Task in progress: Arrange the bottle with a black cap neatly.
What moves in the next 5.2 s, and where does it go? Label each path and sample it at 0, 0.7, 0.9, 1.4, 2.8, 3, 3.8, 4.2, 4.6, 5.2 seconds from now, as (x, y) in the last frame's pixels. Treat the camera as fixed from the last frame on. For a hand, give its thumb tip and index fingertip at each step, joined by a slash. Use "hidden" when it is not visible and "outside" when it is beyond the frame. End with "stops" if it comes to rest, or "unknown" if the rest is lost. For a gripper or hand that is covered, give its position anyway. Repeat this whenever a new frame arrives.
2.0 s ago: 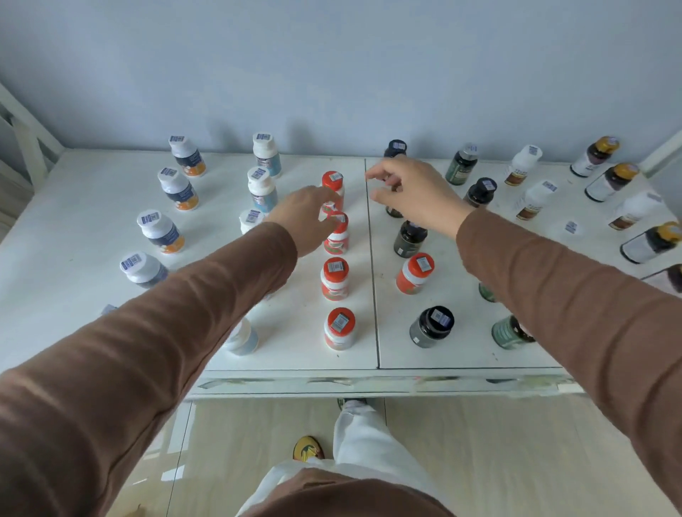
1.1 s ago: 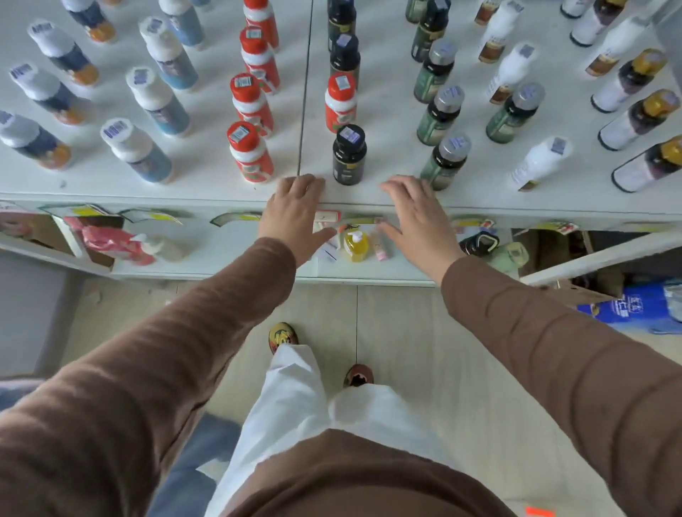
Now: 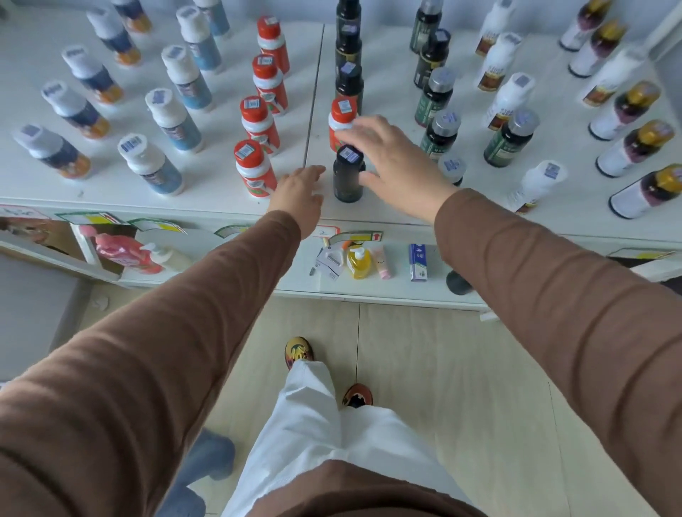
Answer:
red-capped red and white bottle: (342, 119) (342, 119) (342, 119) (342, 119) outside outside (279, 7) stops
black-capped black bottle: (348, 174) (355, 147) (354, 158) (348, 173) stops
black-capped black bottle: (350, 82) (350, 82) (350, 82) (350, 82) (350, 82) (350, 82) (350, 82) (333, 60) (342, 37) (350, 124)
left hand: (314, 194)/(321, 168) (339, 146)/(350, 151) (333, 165)/(340, 157) (315, 114)/(317, 108) outside outside/(259, 0) (305, 18)/(313, 12) (318, 31)/(323, 58) (326, 17)/(351, 65) (327, 108)/(335, 97)
right hand: (366, 175)/(344, 136) (350, 111)/(355, 114) (352, 155)/(343, 134) (348, 111)/(344, 84) outside outside (333, 60)/(331, 52) (335, 31)/(343, 27) outside/(361, 13) (346, 119)/(340, 98)

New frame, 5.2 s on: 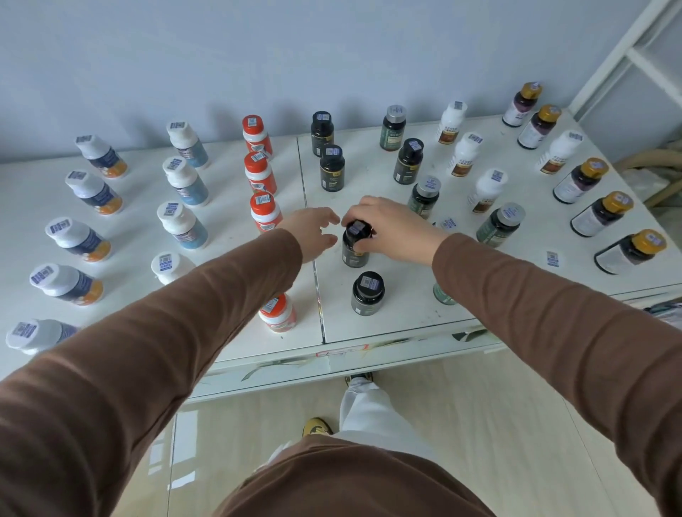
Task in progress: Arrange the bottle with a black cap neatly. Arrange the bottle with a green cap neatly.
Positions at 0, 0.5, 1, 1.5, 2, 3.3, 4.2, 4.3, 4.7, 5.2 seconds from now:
black-capped black bottle: (332, 167) (332, 167) (328, 151) (328, 122) (345, 203) stops
black-capped black bottle: (322, 132) (322, 132) (322, 132) (322, 132) (322, 132) (322, 107) (335, 170) stops
left hand: (334, 235)/(337, 219) (323, 183)/(321, 169) (311, 149)/(311, 159) (313, 117)/(335, 137) (328, 179)/(328, 175) (306, 100)/(328, 120) (316, 156)/(316, 148) (324, 158)/(325, 146) (407, 210)/(406, 190) (439, 291)/(434, 274)
right hand: (356, 245)/(345, 224) (350, 171)/(348, 157) (331, 133)/(325, 128) (325, 86)/(339, 107) (343, 202)/(333, 188) (321, 68)/(329, 87) (341, 168)/(332, 141) (349, 163)/(343, 139) (432, 203)/(426, 189) (512, 276)/(497, 266)

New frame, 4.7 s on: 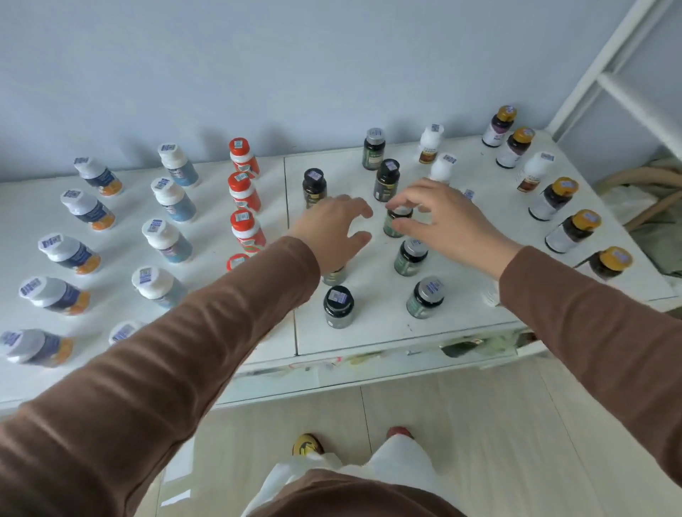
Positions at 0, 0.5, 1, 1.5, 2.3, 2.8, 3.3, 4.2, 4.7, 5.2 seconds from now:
silver-capped green bottle: (425, 297) (425, 297) (425, 297) (425, 297) (425, 297) (432, 280) (435, 286) (427, 296) stops
silver-capped green bottle: (410, 256) (410, 256) (410, 256) (410, 256) (410, 256) hidden hidden (411, 252) (410, 213) (412, 252)
left hand: (369, 227)/(370, 209) (404, 305)/(402, 289) (445, 359)/(411, 323) (435, 343)/(410, 328) (409, 316)/(400, 289) (413, 283)/(435, 291) (425, 297)/(423, 288) (386, 243)/(385, 238) (401, 197)/(411, 219) (393, 238)/(393, 230)
right hand: (393, 221)/(388, 207) (474, 291)/(461, 281) (475, 347)/(471, 320) (476, 335)/(469, 316) (442, 303)/(417, 277) (438, 259)/(447, 265) (439, 279)/(427, 261) (422, 252)/(404, 234) (422, 186)/(422, 193) (413, 254)/(405, 232)

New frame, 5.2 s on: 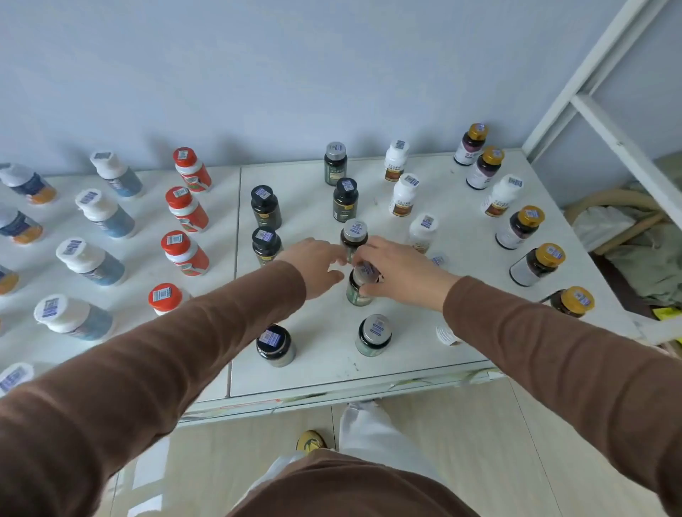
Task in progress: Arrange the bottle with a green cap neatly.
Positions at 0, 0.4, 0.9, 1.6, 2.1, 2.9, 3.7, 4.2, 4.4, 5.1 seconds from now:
black-capped black bottle: (345, 199) (345, 199) (345, 199) (345, 199) (345, 193) (289, 142) (262, 168) stops
silver-capped green bottle: (354, 236) (352, 242) (356, 198) (353, 238) stops
silver-capped green bottle: (336, 163) (336, 163) (336, 163) (336, 163) (336, 163) (336, 163) (336, 163) (330, 153) (336, 133) (342, 188)
left hand: (342, 269)/(345, 258) (326, 237)/(326, 224) (339, 187)/(361, 217) (331, 224)/(330, 214) (321, 194)/(323, 193) (274, 148)/(277, 144) (260, 159)/(262, 152) (310, 151)/(311, 161) (318, 130)/(339, 156) (322, 189)/(325, 178)
right hand: (361, 288)/(356, 263) (361, 244)/(343, 221) (355, 160)/(376, 182) (352, 242)/(345, 220) (348, 187)/(337, 176) (289, 131)/(282, 117) (287, 143)/(278, 131) (336, 143)/(330, 136) (337, 103)/(346, 125) (346, 188)/(334, 173)

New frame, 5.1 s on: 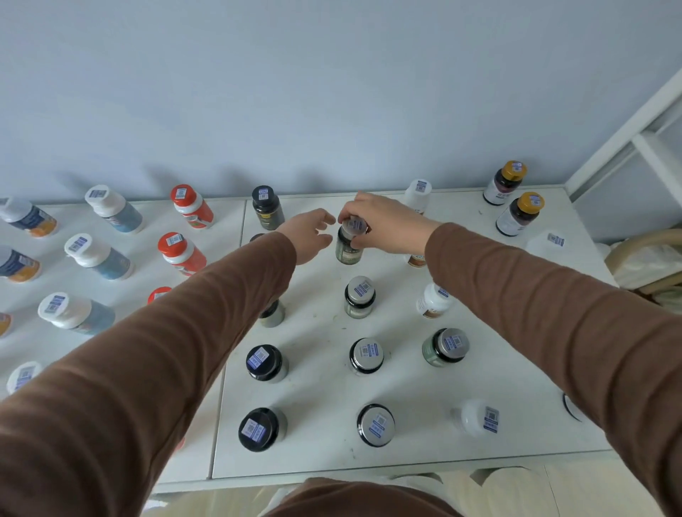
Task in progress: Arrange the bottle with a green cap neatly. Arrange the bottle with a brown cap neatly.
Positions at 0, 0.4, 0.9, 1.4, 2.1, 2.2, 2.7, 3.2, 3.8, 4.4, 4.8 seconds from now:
silver-capped green bottle: (445, 346) (445, 346) (445, 346) (445, 346) (445, 346) (445, 346) (445, 346) (445, 346) (445, 346) (447, 340) (437, 286)
white bottle with brown label: (476, 417) (476, 417) (476, 417) (476, 417) (476, 417) (476, 417) (476, 417) (483, 397) (471, 414) stops
left hand: (328, 238)/(333, 224) (316, 253)/(321, 234) (411, 360)/(410, 318) (487, 497)/(454, 455) (478, 470)/(446, 454) (478, 470)/(446, 454) (448, 433)/(445, 404) (456, 389)/(478, 403) (448, 401)/(450, 385) (433, 328)/(433, 334) (424, 273)/(436, 284)
right hand: (354, 241)/(343, 221) (354, 254)/(342, 220) (471, 349)/(460, 322) (544, 474)/(539, 439) (527, 461)/(520, 434) (528, 466)/(522, 437) (496, 435)/(469, 402) (499, 375)/(506, 391) (475, 434)/(467, 390) (461, 326)/(452, 308) (454, 264)/(443, 253)

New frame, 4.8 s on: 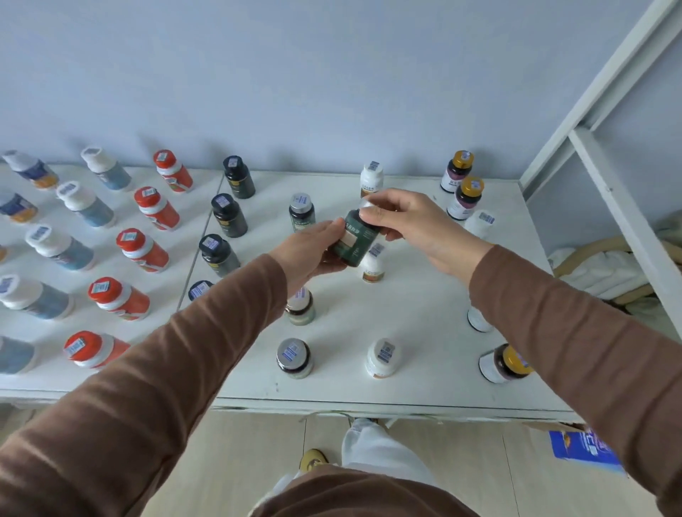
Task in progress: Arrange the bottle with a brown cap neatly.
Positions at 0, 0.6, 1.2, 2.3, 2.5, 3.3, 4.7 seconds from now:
silver-capped green bottle: (355, 237) (309, 173) stops
white bottle with brown label: (374, 261) (374, 261) (374, 261) (364, 250) (378, 264) (374, 300) (374, 300)
white bottle with brown label: (368, 218) (368, 218) (368, 218) (368, 218) (368, 218) (368, 218) (379, 241)
left hand: (343, 223)/(355, 236) (282, 182)/(281, 172) (305, 197)/(312, 184) (349, 236)/(377, 266) (366, 263)/(373, 265) (349, 232)/(354, 219) (363, 242)/(365, 232)
right hand: (362, 213)/(360, 207) (311, 169)/(306, 156) (339, 183)/(332, 170) (376, 216)/(382, 239) (376, 249)/(381, 240) (387, 226)/(387, 216) (372, 235)/(370, 219)

